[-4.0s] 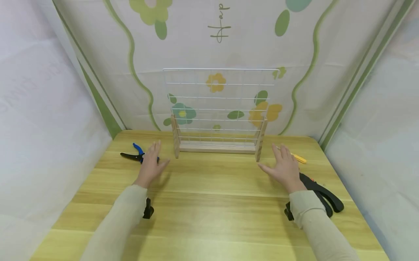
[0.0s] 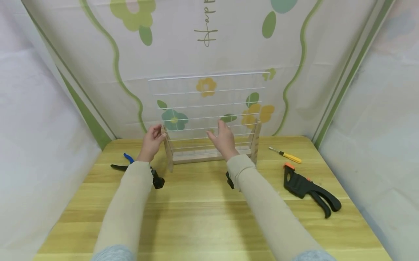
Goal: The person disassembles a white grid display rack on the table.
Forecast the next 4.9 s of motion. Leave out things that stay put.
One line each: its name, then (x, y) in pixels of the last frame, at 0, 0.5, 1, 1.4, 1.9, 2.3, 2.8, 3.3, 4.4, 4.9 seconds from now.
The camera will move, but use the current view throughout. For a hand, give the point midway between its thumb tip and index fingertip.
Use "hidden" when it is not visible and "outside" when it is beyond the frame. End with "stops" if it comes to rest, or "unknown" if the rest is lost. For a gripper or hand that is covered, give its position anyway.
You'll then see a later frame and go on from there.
white wire grid panel: (210, 118) (211, 121) (211, 124) (211, 126) (210, 126) (210, 128) (209, 132) (207, 137) (204, 141) (204, 141)
wooden rack stand: (212, 155) (213, 159) (215, 162) (216, 163) (215, 163) (215, 166) (214, 170) (213, 175) (212, 179) (212, 179)
left hand: (161, 130) (163, 137) (165, 141) (165, 145) (167, 146) (169, 151) (167, 156) (164, 162) (161, 169) (160, 169)
right hand: (213, 125) (213, 129) (213, 131) (214, 132) (214, 132) (215, 133) (214, 138) (212, 143) (209, 147) (209, 146)

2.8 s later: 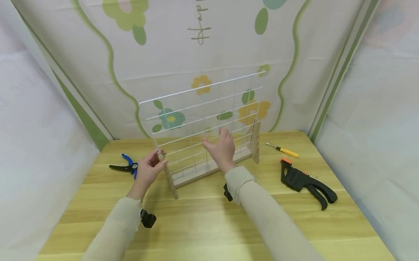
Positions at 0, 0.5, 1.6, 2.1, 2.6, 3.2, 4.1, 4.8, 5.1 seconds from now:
white wire grid panel: (205, 130) (203, 135) (201, 139) (200, 139) (201, 140) (203, 137) (200, 127) (198, 125) (197, 121)
wooden rack stand: (212, 168) (211, 173) (210, 177) stops
left hand: (164, 156) (161, 161) (158, 169) stops
right hand: (210, 136) (209, 141) (206, 145) (206, 144) (206, 143) (207, 141) (206, 131) (204, 129) (204, 126)

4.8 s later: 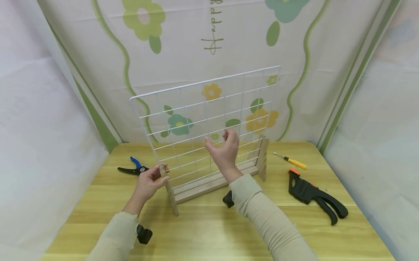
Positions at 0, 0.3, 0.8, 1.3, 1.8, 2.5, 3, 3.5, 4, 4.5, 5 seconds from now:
white wire grid panel: (208, 131) (207, 127) (207, 124) (207, 120) (207, 118) (206, 114) (207, 112) (205, 111) (205, 109) stops
right hand: (214, 135) (214, 132) (214, 130) (214, 127) (214, 125) (213, 122) (214, 120) (212, 119) (212, 118) stops

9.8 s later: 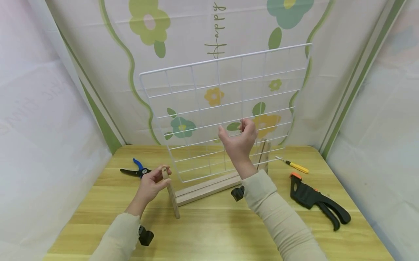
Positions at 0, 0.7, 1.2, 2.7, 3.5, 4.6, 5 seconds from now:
white wire grid panel: (227, 117) (233, 131) (239, 138) (250, 152) (253, 158) (253, 162) (252, 163)
wooden rack stand: (217, 186) (216, 186) (217, 186) (217, 187) (218, 186) (208, 186) (202, 185)
left hand: (169, 174) (169, 174) (169, 174) (171, 171) (163, 177) (149, 188) (147, 190)
right hand: (231, 126) (237, 137) (242, 145) (251, 158) (256, 163) (254, 167) (253, 168)

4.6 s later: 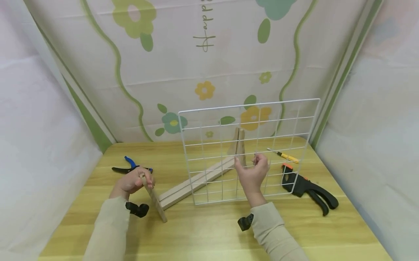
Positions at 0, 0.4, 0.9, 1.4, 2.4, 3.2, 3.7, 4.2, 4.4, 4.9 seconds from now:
white wire grid panel: (245, 154) (244, 156) (243, 156) (241, 156) (236, 155) (231, 155) (232, 155) (232, 160) (234, 164) (233, 170)
wooden rack stand: (201, 180) (195, 179) (190, 178) (184, 176) (176, 176) (168, 175) stops
left hand: (141, 185) (138, 187) (136, 190) (134, 192) (137, 194) (140, 194) (145, 193) stops
right hand: (246, 159) (245, 160) (243, 160) (241, 159) (236, 156) (230, 152) (230, 153) (230, 157) (231, 158) (230, 163)

